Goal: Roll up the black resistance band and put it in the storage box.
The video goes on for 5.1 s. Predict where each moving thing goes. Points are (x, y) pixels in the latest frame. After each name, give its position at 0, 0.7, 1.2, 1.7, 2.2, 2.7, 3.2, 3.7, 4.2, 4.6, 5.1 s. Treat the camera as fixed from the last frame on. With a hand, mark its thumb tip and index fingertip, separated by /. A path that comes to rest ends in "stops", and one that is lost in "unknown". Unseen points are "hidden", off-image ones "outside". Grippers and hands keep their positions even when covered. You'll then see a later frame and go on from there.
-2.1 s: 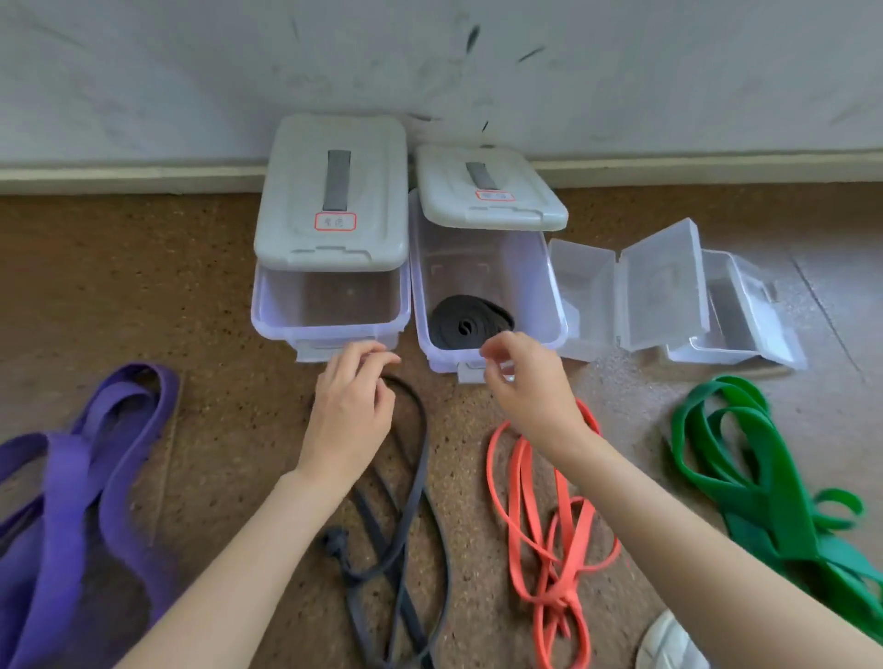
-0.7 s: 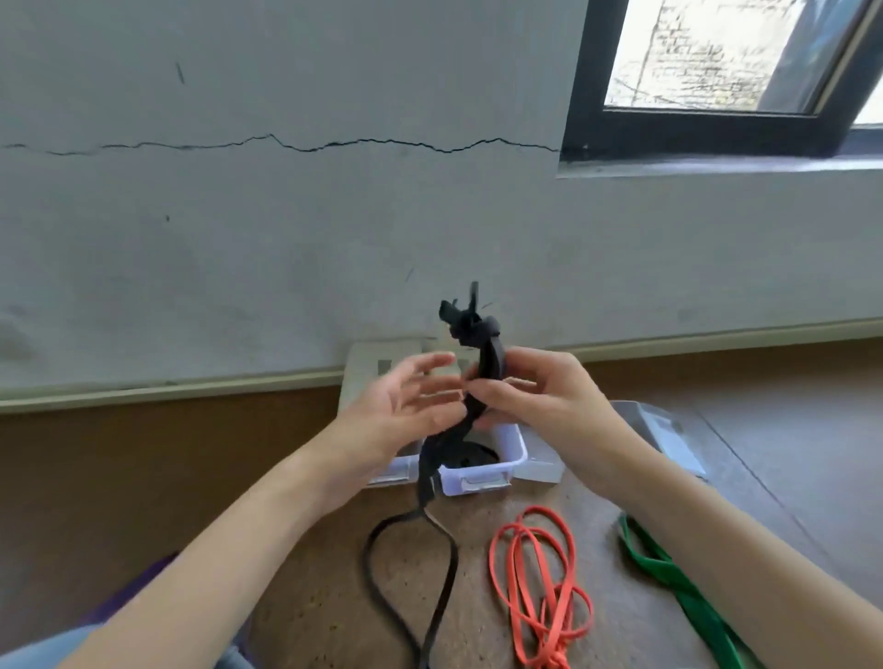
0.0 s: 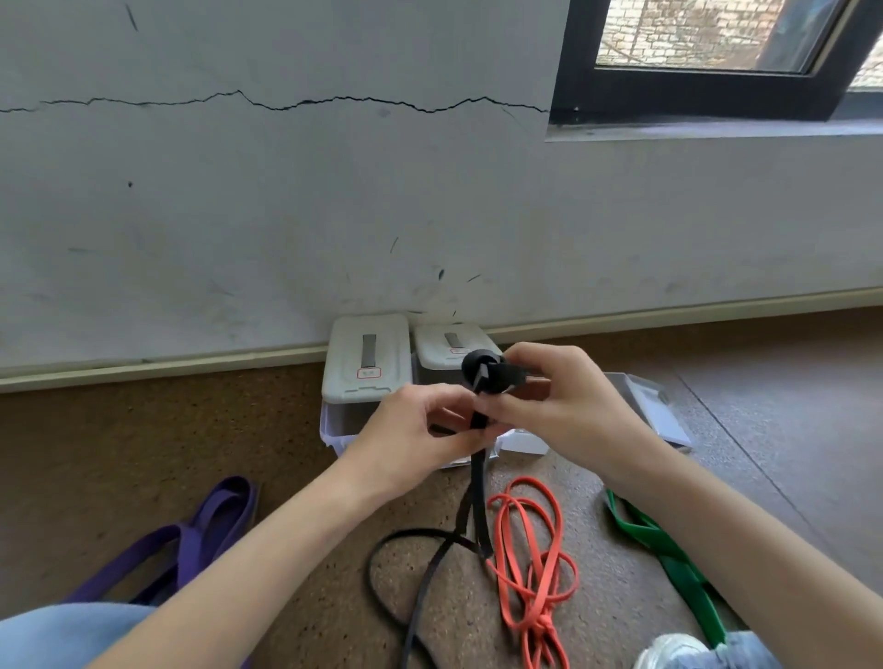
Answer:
black resistance band: (477, 476) (450, 488) (408, 492) (472, 449) (464, 398) (491, 408) (483, 400) (503, 299) (516, 372) (513, 389) (516, 374)
left hand: (504, 432)/(512, 408) (475, 455)/(482, 442) (454, 447)/(469, 424) (477, 469)/(488, 459) (485, 401)/(497, 412) (499, 462)/(493, 456) (504, 430)/(520, 414) (446, 343)/(469, 327) (474, 439)/(482, 443) (488, 463)/(487, 460) (451, 430)/(463, 433)
right hand: (467, 399)/(477, 387) (510, 387)/(518, 350) (461, 484)/(456, 410) (511, 392)/(494, 374) (488, 450)/(476, 383) (519, 385)/(509, 384) (505, 405)/(501, 374) (579, 360)/(564, 310) (541, 374)/(547, 343) (513, 402)/(518, 373) (544, 411)/(527, 354)

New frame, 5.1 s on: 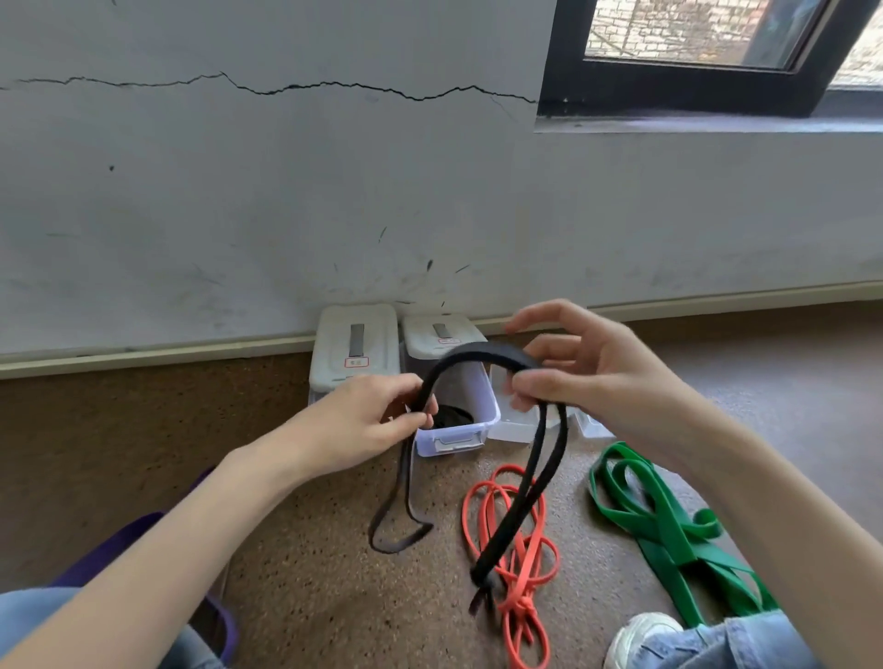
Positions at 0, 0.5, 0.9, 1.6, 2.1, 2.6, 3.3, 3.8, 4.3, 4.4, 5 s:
black resistance band: (494, 356) (520, 318) (488, 439) (523, 469) (529, 462) (536, 498) (550, 506) (533, 504) (542, 521) (546, 532) (531, 520)
left hand: (432, 412)/(443, 414) (440, 444)/(443, 449) (453, 415)/(463, 417) (435, 429)/(434, 434) (433, 436)/(429, 444) (439, 450)/(436, 453) (453, 444)/(468, 441) (467, 451)/(476, 444) (444, 445)/(453, 438) (451, 467)/(465, 446) (447, 446)/(463, 432)
right hand: (519, 389)/(504, 336) (541, 332)/(536, 306) (460, 438)/(450, 385) (486, 458)/(468, 395) (500, 425)/(501, 389) (494, 454)/(477, 402) (464, 440)/(448, 425) (464, 428)/(462, 410) (464, 449)/(451, 422) (462, 460)/(441, 442) (444, 474)/(436, 420)

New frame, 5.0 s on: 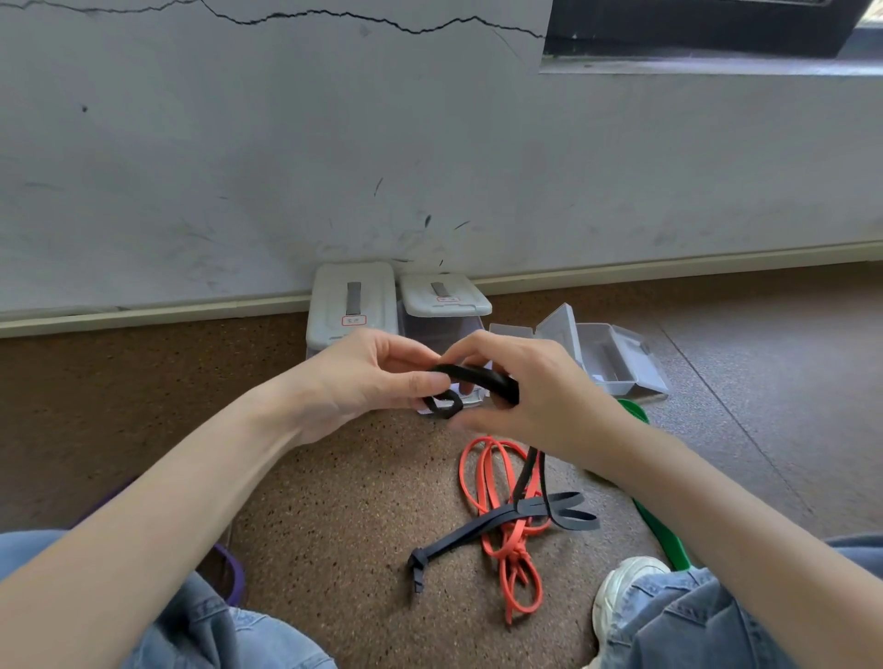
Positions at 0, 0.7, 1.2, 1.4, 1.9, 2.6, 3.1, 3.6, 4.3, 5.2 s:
black resistance band: (533, 462) (506, 412) (491, 385) (454, 349) (460, 368) (456, 371) (445, 349) (429, 319) (434, 352) (418, 323)
left hand: (447, 390)/(464, 377) (444, 346)/(457, 337) (461, 390)/(460, 373) (435, 339)/(435, 329) (466, 393)/(467, 366) (460, 384)/(459, 367) (452, 366)/(451, 336) (430, 325)/(434, 302) (446, 348)/(449, 323) (406, 306)/(416, 303)
right hand: (444, 419)/(436, 367) (458, 370)/(480, 343) (473, 379)/(437, 361) (470, 350)/(480, 319) (466, 359)/(446, 334) (467, 358)/(446, 325) (465, 362)/(470, 337) (450, 362)/(466, 339) (471, 342)/(478, 326) (466, 355)/(474, 332)

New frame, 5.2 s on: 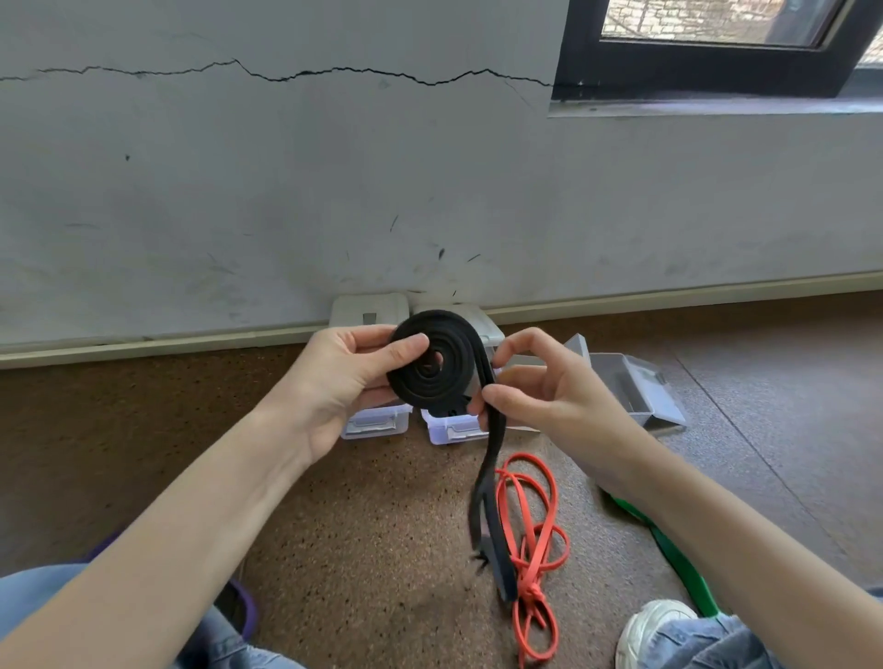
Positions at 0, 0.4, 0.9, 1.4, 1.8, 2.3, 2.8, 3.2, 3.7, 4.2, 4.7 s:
black resistance band: (437, 361) (466, 390) (445, 359) (476, 415) (431, 342) (440, 387) (423, 375) (444, 408) (419, 375) (443, 399) (405, 360)
left hand: (426, 346)/(436, 342) (464, 392)/(465, 368) (427, 336)/(444, 333) (469, 402)/(484, 384) (415, 329)/(434, 325) (453, 342)/(463, 349) (431, 320)/(439, 333) (461, 356)/(469, 355) (435, 326)/(439, 331) (451, 358)/(451, 350) (405, 303)/(409, 316)
right hand: (483, 392)/(491, 370) (493, 401)/(495, 365) (495, 376)/(495, 371) (497, 378)/(477, 351) (489, 379)/(495, 360) (481, 408)/(499, 384) (469, 396)/(477, 378) (484, 402)/(483, 371) (476, 404)/(485, 380) (488, 399)/(478, 360) (455, 422)/(464, 392)

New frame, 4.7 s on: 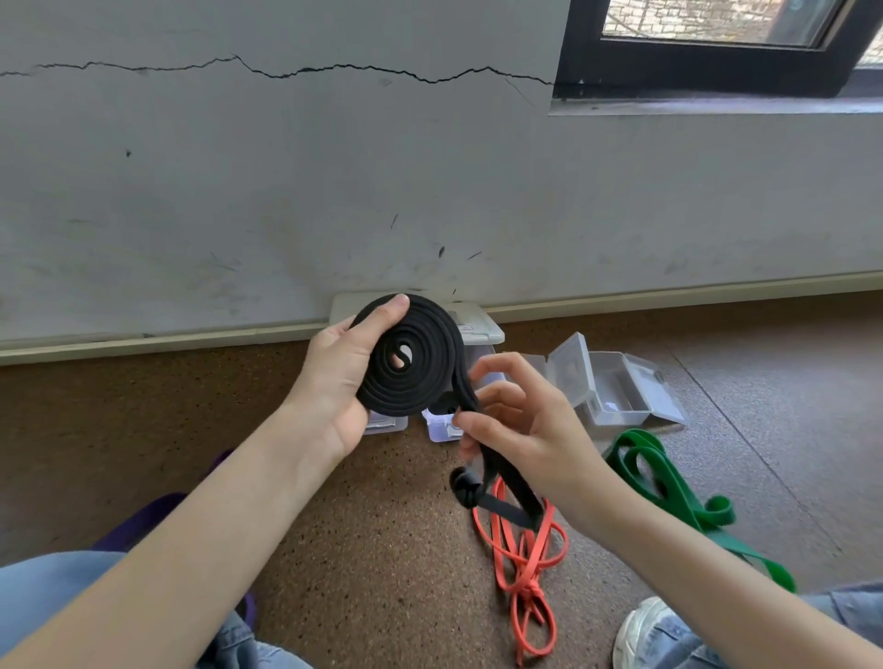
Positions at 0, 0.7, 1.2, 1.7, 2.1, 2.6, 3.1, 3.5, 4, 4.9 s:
black resistance band: (407, 356) (441, 389) (444, 376) (442, 402) (438, 377) (460, 401) (443, 378) (447, 404) (419, 416) (392, 423)
left hand: (407, 299)/(411, 312) (451, 344)/(453, 340) (446, 332)/(442, 331) (458, 352)/(469, 361) (420, 325)/(422, 333) (429, 357)/(432, 368) (435, 360)/(430, 348) (446, 383)/(453, 375) (439, 396)/(457, 388) (423, 410)/(431, 397)
right hand: (457, 418)/(466, 388) (493, 389)/(483, 346) (472, 405)/(501, 380) (491, 406)/(477, 353) (482, 400)/(484, 359) (478, 403)/(488, 379) (457, 389)/(453, 377) (484, 361)/(472, 375) (451, 394)/(453, 423) (447, 377)/(425, 379)

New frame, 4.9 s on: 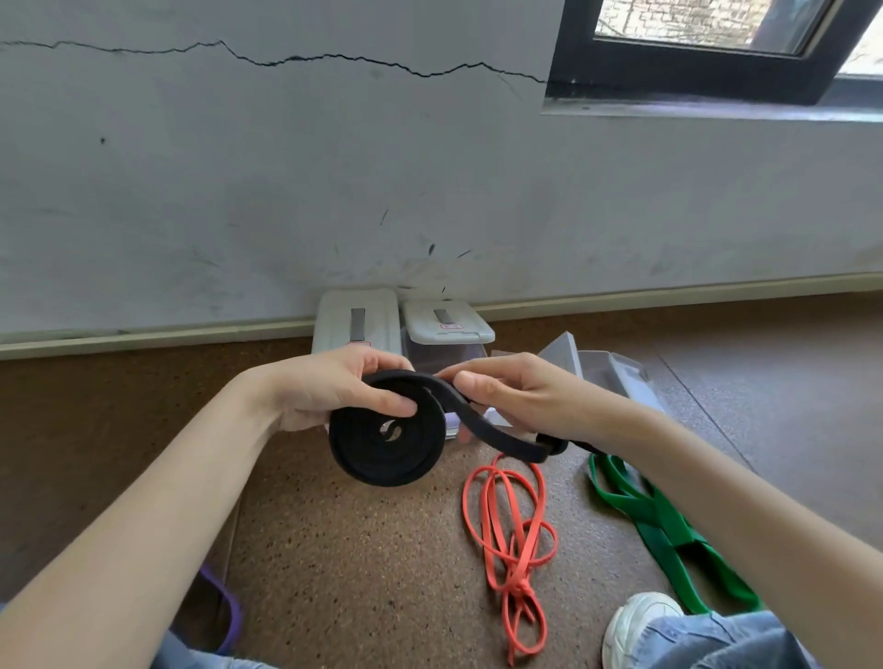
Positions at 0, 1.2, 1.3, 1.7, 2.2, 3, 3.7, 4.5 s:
black resistance band: (390, 428) (428, 388) (449, 371) (444, 367) (416, 417) (407, 364) (423, 423) (412, 409)
left hand: (422, 414)/(430, 401) (438, 359)/(437, 347) (441, 375)/(443, 347) (435, 394)/(442, 341) (434, 382)/(442, 384) (401, 317)/(402, 324) (452, 377)/(457, 362) (418, 369)/(420, 362)
right hand: (448, 381)/(423, 382) (456, 387)/(477, 374) (474, 371)/(496, 359) (470, 370)/(497, 353) (517, 353)/(517, 342) (483, 370)/(473, 356) (463, 398)/(459, 377) (436, 398)/(437, 404)

